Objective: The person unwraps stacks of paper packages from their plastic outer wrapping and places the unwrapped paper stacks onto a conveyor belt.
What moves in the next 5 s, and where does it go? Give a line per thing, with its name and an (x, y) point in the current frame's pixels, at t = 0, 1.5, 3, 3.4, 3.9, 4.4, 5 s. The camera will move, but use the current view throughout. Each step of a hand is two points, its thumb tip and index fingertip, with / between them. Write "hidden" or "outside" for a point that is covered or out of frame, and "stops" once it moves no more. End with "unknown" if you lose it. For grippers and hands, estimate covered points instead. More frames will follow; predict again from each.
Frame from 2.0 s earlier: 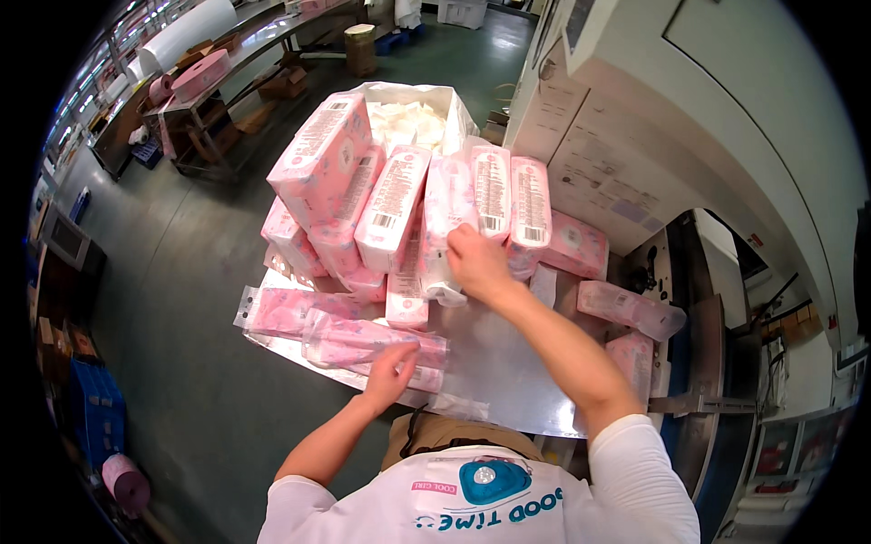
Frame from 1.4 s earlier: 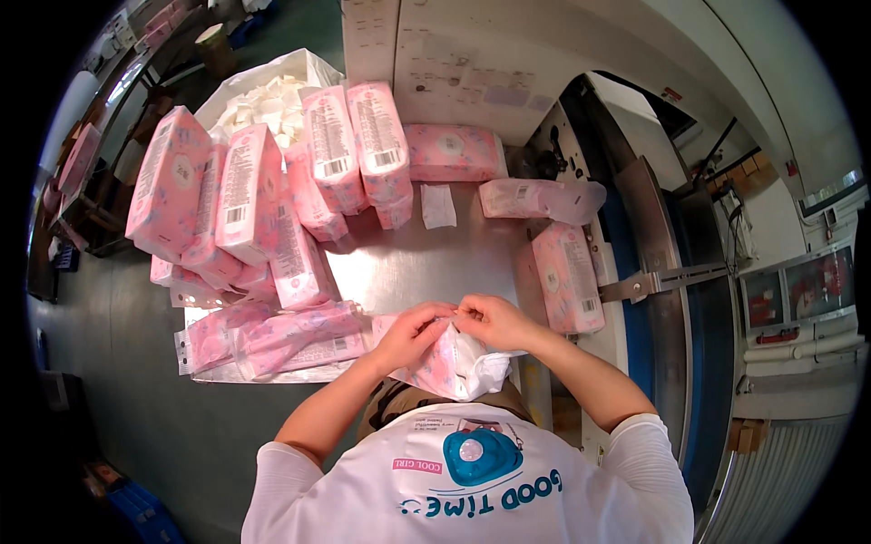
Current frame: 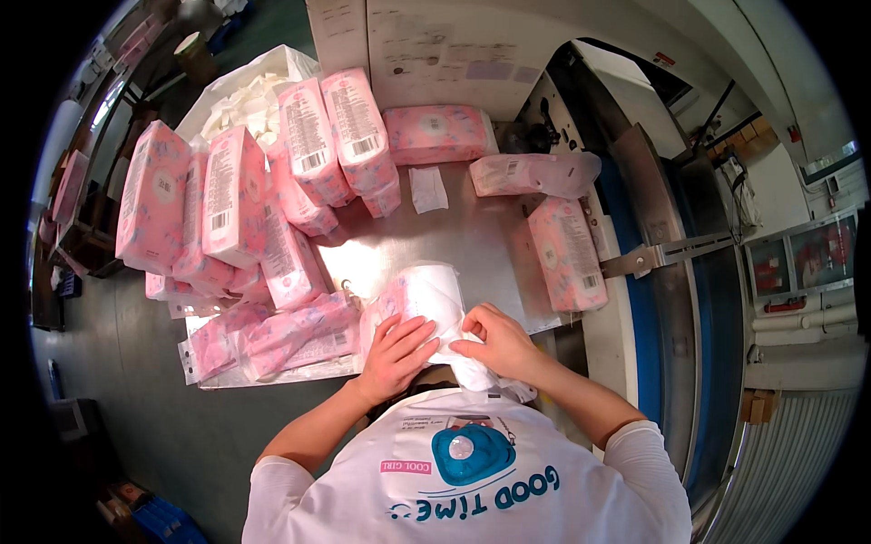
pink plastic paper-pack wrapper: (401, 313) (484, 290) (318, 251) (359, 261) stops
white paper stack: hidden hidden (484, 286) (472, 296) (477, 291) (468, 301) (458, 307)
crumpled white tissue sheet: (476, 371) (608, 332) (445, 314) (439, 204) (471, 224) stops
left hand: (425, 360)/(437, 341) (545, 312)/(552, 300) (393, 227)/(387, 226) (404, 304)/(406, 301) (404, 310)/(402, 301) (412, 297)/(403, 297) (416, 343)/(379, 298)
right hand: (459, 349)/(467, 320) (620, 363)/(622, 340) (444, 319)/(441, 324) (479, 207)/(469, 193) (532, 272)/(546, 251) (518, 285)/(526, 283) (503, 336)/(520, 301)

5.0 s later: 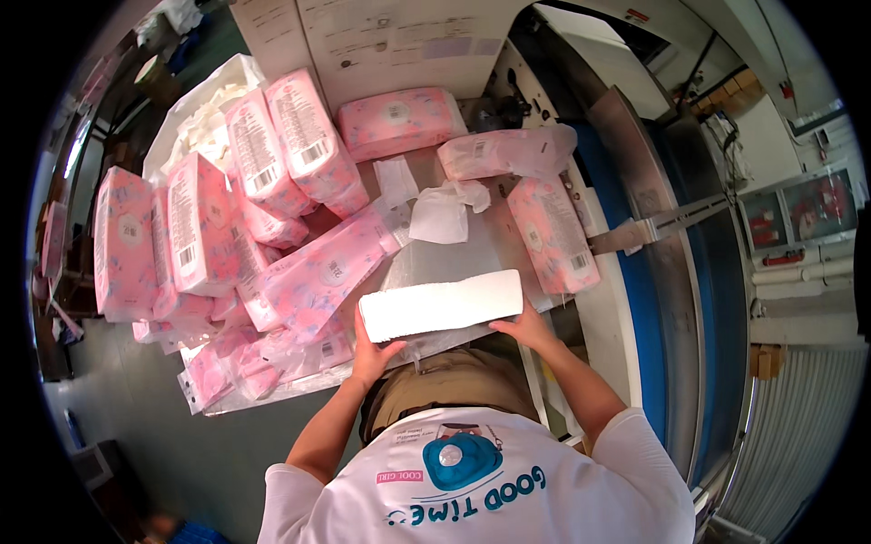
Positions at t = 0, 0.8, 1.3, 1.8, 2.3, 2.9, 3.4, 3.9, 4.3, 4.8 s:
pink plastic paper-pack wrapper: (201, 223) (201, 223) (201, 223) (201, 223) (198, 221) (412, 348) (428, 334) (445, 324) (464, 263) (472, 247)
white paper stack: (441, 305) (760, 311) (725, 338) (737, 398) hidden hidden hidden hidden hidden hidden
left hand: (404, 344)/(361, 303) (738, 283)/(721, 246) (702, 365)/(671, 343) (578, 363)/(559, 338) (205, 285)/(202, 281) (435, 295)/(440, 300) (420, 296)/(430, 283) (388, 292)/(382, 275) (368, 271)/(419, 233) (435, 355)/(379, 227)
right hand: (494, 325)/(508, 287) (761, 326)/(756, 321) (718, 323)/(721, 314) (692, 362)/(694, 335) (459, 383)/(449, 346) (428, 322)/(433, 290) (442, 291)/(450, 292) (474, 285)/(478, 290) (588, 320)/(593, 328) (513, 321)/(503, 310)

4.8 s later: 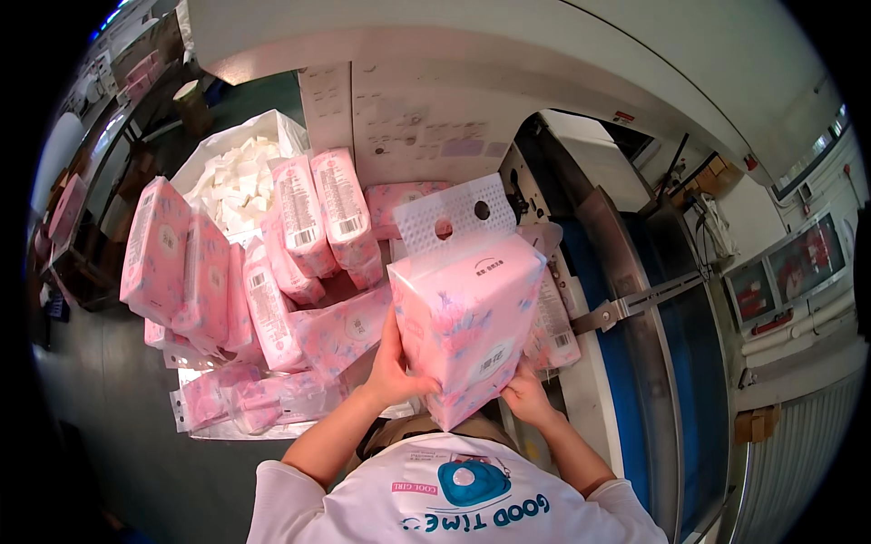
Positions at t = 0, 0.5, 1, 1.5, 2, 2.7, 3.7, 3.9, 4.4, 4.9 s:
pink plastic paper-pack wrapper: (470, 320) (410, 303) (416, 343) (418, 354) (436, 327) (435, 329) (422, 388) (432, 389) (442, 384) (459, 365)
left hand: (438, 394)/(400, 293) (357, 300)/(415, 297) (370, 317)/(432, 313) (379, 329)/(432, 323) (381, 312)/(383, 301) (414, 347)/(400, 307) (389, 357)/(385, 360) (390, 344)/(414, 349) (437, 357)/(444, 354) (468, 408)/(476, 403)
right hand: (500, 386)/(492, 376) (477, 426)/(468, 376) (445, 321)/(441, 266) (462, 305)/(452, 277) (477, 331)/(464, 300) (475, 336)/(463, 331) (443, 390)/(443, 370) (448, 387)/(450, 337) (474, 420)/(481, 418) (521, 389)/(523, 406)

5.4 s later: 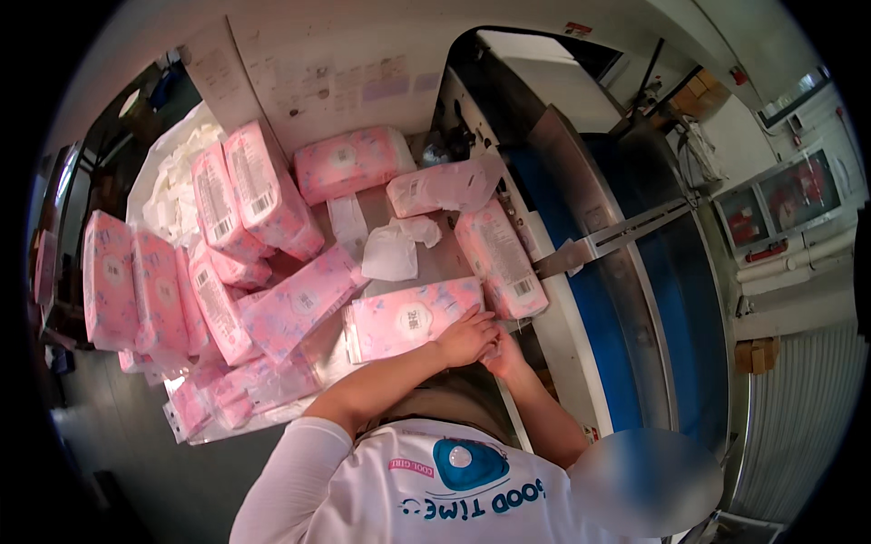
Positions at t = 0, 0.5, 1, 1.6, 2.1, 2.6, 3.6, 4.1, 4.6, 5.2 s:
pink plastic paper-pack wrapper: (412, 318) (429, 316) (331, 368) (294, 267) (326, 253) stops
pink plastic paper-pack wrapper: (220, 307) (220, 307) (220, 307) (220, 307) (220, 307) (220, 307) (220, 307) (220, 307) (216, 293) (159, 282)
white paper stack: hidden hidden (445, 309) (429, 317) (409, 323) (407, 327) (657, 331) (679, 397) hidden hidden
left hand: (488, 345)/(496, 333) (366, 336)/(369, 341) (268, 392)/(273, 397) (357, 305)/(345, 284) (364, 322)/(356, 320) (373, 362)/(348, 327) (673, 327)/(653, 324) (668, 383)/(657, 361) (251, 317)/(241, 325) (169, 333)/(168, 348)
right hand: (496, 322)/(482, 322) (373, 359)/(366, 351) (388, 353)/(386, 346) (397, 372)/(379, 352) (458, 310)/(481, 286) (448, 350)/(459, 322) (693, 335)/(686, 334) (698, 389)/(703, 375) (499, 387)/(496, 349) (402, 397)/(394, 362)

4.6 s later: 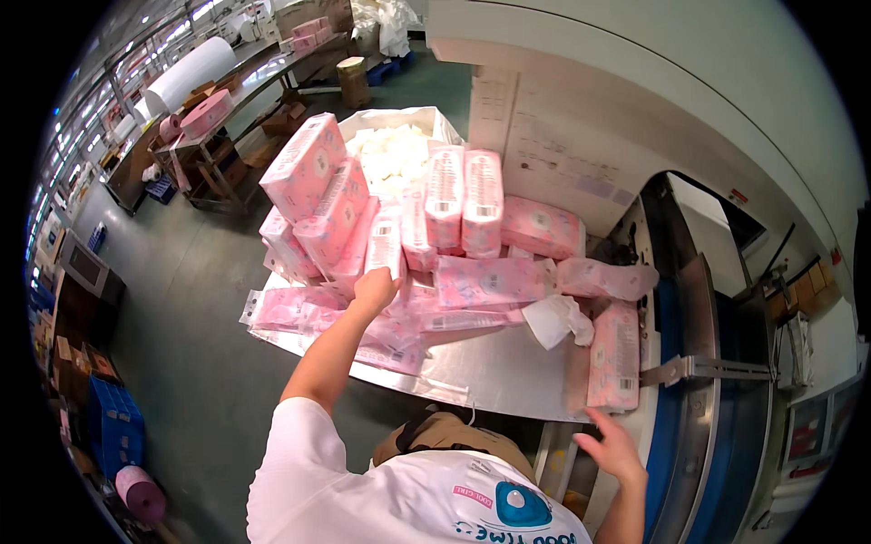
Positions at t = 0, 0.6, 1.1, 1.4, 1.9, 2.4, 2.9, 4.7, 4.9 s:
pink plastic paper-pack wrapper: (385, 248) (368, 201) (458, 366) (482, 375) (484, 356) (491, 359) (491, 357) (509, 381) (444, 377)
left hand: (407, 283)/(391, 284) (356, 235)/(344, 243) (451, 330)/(465, 335) (475, 322)/(487, 337) (486, 332)/(483, 302) (481, 384)/(491, 370) (485, 377)/(493, 368) (427, 372)/(422, 384) (393, 359)/(385, 372)
right hand: (577, 440)/(589, 412) (500, 407)/(506, 382) (499, 413)/(498, 369) (526, 355)/(527, 333) (507, 352)/(512, 347) (521, 362)/(525, 344) (494, 383)/(508, 365) (477, 385)/(477, 384) (483, 386)/(482, 382)

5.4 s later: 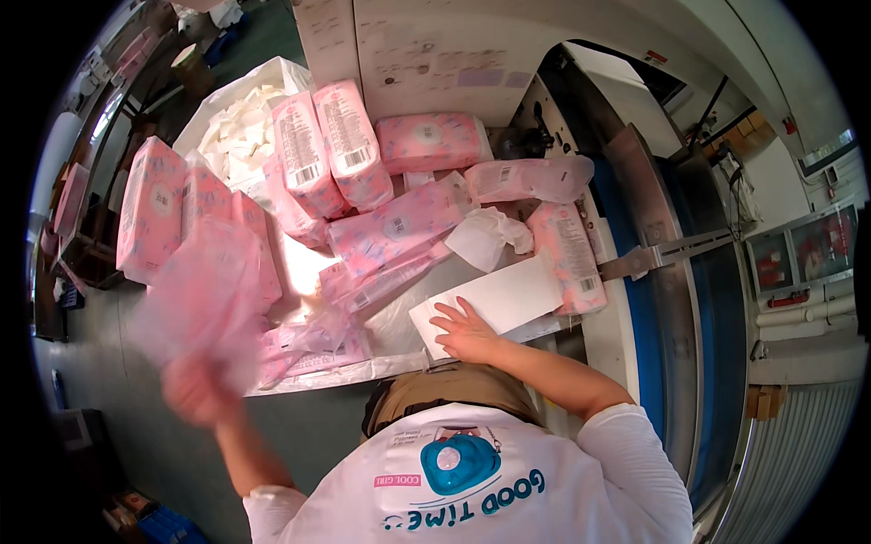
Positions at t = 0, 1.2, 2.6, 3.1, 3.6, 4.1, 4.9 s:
pink plastic paper-pack wrapper: (204, 299) (318, 262) stops
white paper stack: (487, 305) (485, 311) (459, 316) (583, 315) (716, 398) (705, 474) hidden
left hand: (215, 335)/(210, 311) (430, 322)/(414, 307) (410, 343)/(390, 307) (494, 307)/(494, 279) (724, 370)/(718, 350) (716, 445)/(727, 432) (448, 323)/(441, 308)
right hand: (449, 351)/(442, 340) (517, 320)/(537, 298) (499, 346)/(514, 311) (594, 369)/(609, 343) (713, 425)/(703, 427) (693, 506)/(687, 511) (628, 376)/(620, 371)

